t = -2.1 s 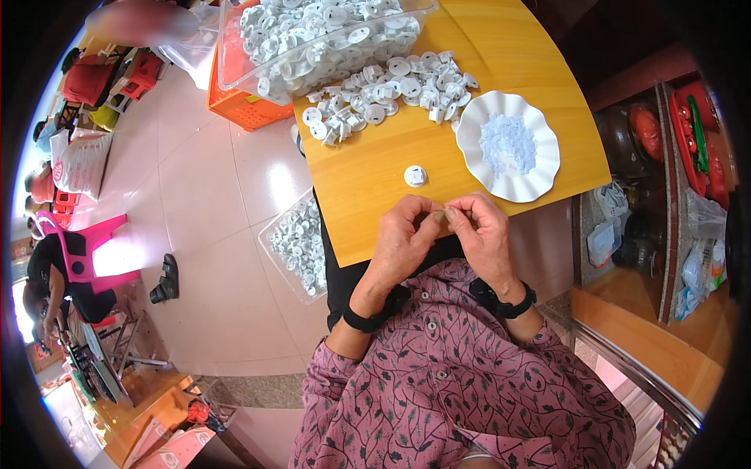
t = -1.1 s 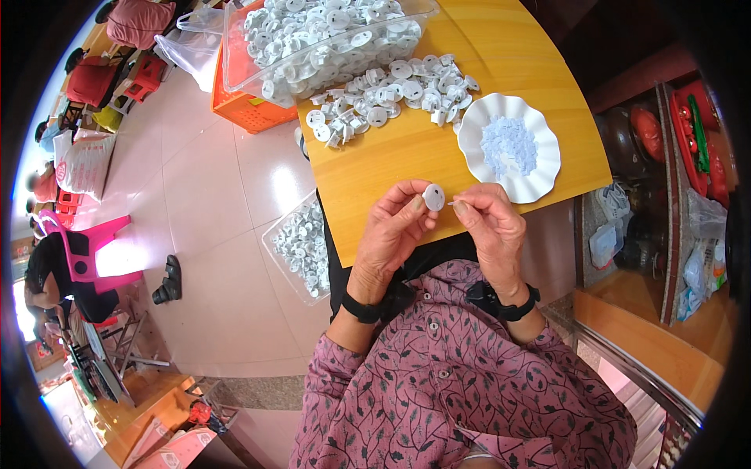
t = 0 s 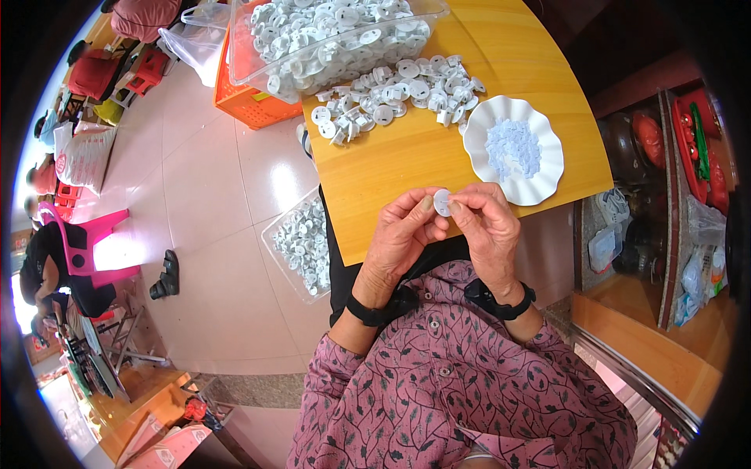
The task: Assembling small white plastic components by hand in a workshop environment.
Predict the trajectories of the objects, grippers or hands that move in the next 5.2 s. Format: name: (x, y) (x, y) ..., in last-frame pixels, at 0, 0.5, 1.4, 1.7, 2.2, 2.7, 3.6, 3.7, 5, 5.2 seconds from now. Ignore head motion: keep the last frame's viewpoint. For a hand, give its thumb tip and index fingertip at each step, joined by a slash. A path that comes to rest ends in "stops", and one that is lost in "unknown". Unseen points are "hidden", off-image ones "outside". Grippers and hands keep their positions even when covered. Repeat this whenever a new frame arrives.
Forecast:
round white plastic part: (442, 203) (441, 204) (442, 204) (443, 206) (442, 207) (439, 209) (425, 213) (424, 213) (422, 221) (422, 220)
left hand: (425, 199)/(440, 189) (423, 200)/(439, 190) (424, 200)/(439, 191) (425, 200)/(442, 193) (424, 200)/(441, 194) (421, 201)/(437, 194) (406, 206)/(423, 197) (406, 207)/(422, 197) (408, 214)/(421, 205) (406, 213)/(420, 204)
right hand: (453, 205)/(455, 199) (454, 207)/(455, 200) (454, 207)/(455, 201) (456, 208)/(458, 204) (454, 209)/(458, 205) (453, 211)/(457, 206) (433, 215)/(435, 209) (432, 216)/(434, 210) (432, 222)/(431, 217) (434, 221)/(435, 217)

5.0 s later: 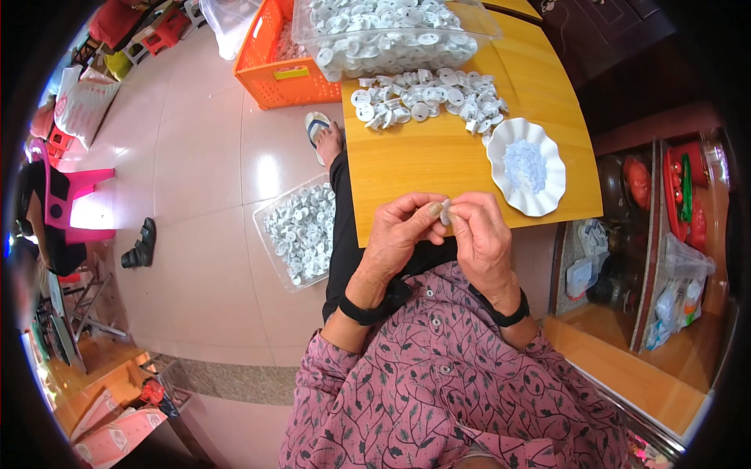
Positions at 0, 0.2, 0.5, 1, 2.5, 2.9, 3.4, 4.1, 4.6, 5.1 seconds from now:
round white plastic part: hidden hidden hidden hidden hidden (458, 139) (458, 185) (447, 212) (457, 221) (453, 223)
left hand: (432, 205)/(443, 199) (431, 203)/(443, 198) (432, 205)/(446, 201) (435, 209)/(445, 205) (456, 129)/(454, 115) (459, 143)/(458, 134) (462, 179)/(458, 175) (466, 207)/(458, 208) (466, 201)/(462, 208) (460, 200)/(458, 211)
right hand: (456, 214)/(457, 209) (459, 213)/(461, 209) (461, 216)/(465, 212) (461, 220)/(465, 218) (514, 210)/(520, 205) (509, 213)/(519, 205) (503, 209)/(508, 198) (476, 211)/(481, 208) (474, 206)/(478, 195) (469, 207)/(485, 174)

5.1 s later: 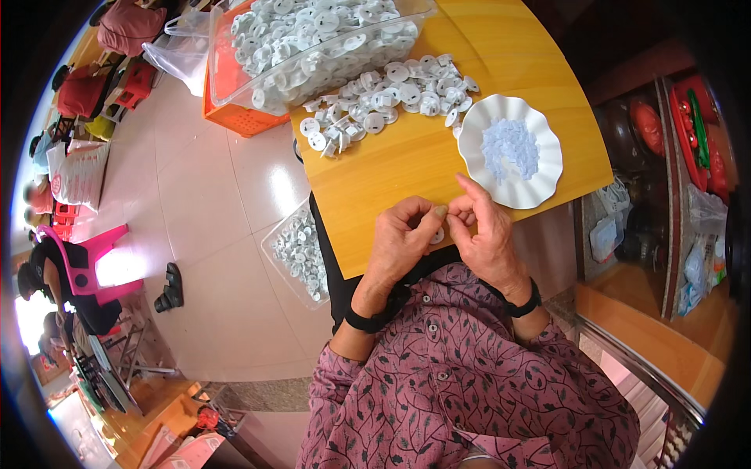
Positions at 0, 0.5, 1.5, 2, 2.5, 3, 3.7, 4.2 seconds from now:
round white plastic part: (437, 234) (428, 225) (437, 208) (436, 208) (437, 210) (437, 216) (432, 223) (431, 219)
tiny translucent plastic pin: hidden (436, 201) (449, 206) (449, 210) (447, 213) hidden hidden hidden
left hand: (439, 209)/(441, 219) (425, 197)/(432, 205) (431, 216)/(435, 187) (436, 227)/(431, 188) (437, 230)/(431, 193) (438, 233)/(434, 202) (438, 238)/(435, 210) (434, 236)/(430, 207)
right hand: (451, 215)/(459, 177) (448, 209)/(449, 202) (454, 209)/(459, 206) (453, 216)/(459, 211) (452, 218)/(459, 215) (452, 223)/(458, 219) (445, 225)/(452, 222) (445, 224)/(449, 222)

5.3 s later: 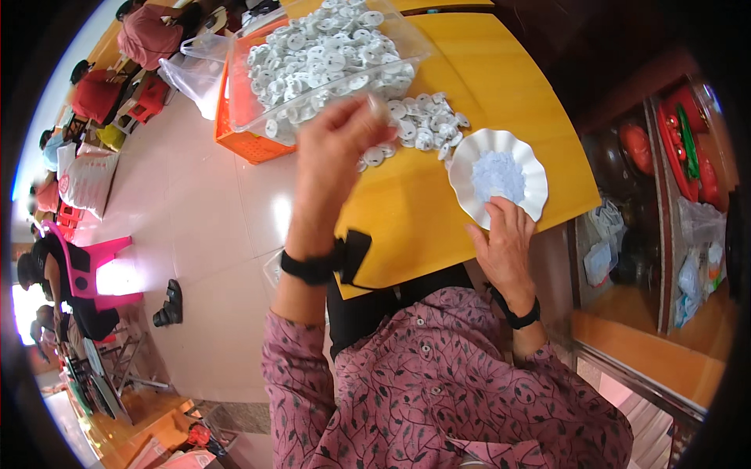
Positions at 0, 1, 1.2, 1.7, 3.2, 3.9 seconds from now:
left hand: (373, 112)/(368, 100) (423, 230)/(424, 223) (430, 230)/(431, 226) (358, 183)/(339, 165) (417, 232)/(414, 224) (427, 239)/(430, 212)
right hand: (474, 228)/(487, 206) (485, 231)/(491, 216) (486, 231)/(485, 223) (457, 241)/(459, 238) (450, 242)/(451, 239) (456, 236)/(451, 234)

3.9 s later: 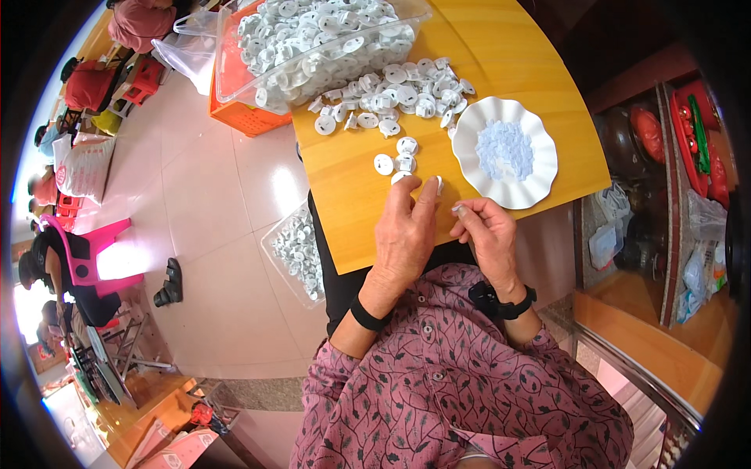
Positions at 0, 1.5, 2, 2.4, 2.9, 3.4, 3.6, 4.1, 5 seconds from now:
round white plastic part: (438, 185) (435, 205) (437, 206) (425, 206) (429, 208) (428, 205) (429, 206) (428, 206) (421, 209)
left hand: (429, 212)/(434, 183) (437, 223)/(432, 205) (433, 219)/(432, 188) (404, 205)/(426, 186) (423, 212)/(425, 199) (430, 215)/(424, 191) (433, 216)/(427, 193) (428, 212)/(426, 193) (399, 203)/(417, 193)
right hand: (461, 210)/(455, 207) (462, 208)/(455, 204) (462, 209)/(456, 207) (455, 212)/(452, 207) (452, 212)/(447, 205) (455, 209)/(449, 205) (454, 209)/(448, 206) (455, 208)/(448, 207) (438, 212)/(437, 206)

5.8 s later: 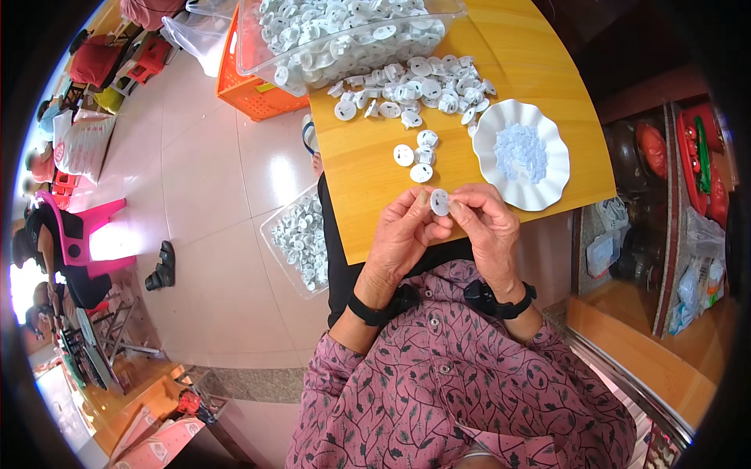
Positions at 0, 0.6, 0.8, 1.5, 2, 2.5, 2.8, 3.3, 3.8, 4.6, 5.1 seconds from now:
left hand: (418, 193)/(435, 194) (418, 195)/(435, 193) (419, 195)/(436, 193) (427, 199)/(440, 198) (419, 197)/(435, 198) (421, 195)/(435, 201) (416, 193)/(432, 199) (415, 182)/(430, 191) outside/(324, 10) (424, 179)/(416, 171) (451, 204)/(447, 195)
right hand: (456, 206)/(453, 199) (456, 209)/(455, 204) (456, 208)/(455, 205) (456, 211)/(459, 206) (452, 212)/(455, 206) (450, 211)/(454, 206) (453, 206)/(456, 204) (455, 208)/(459, 206) (496, 205)/(504, 195) (503, 205)/(507, 198) (503, 205)/(508, 201)

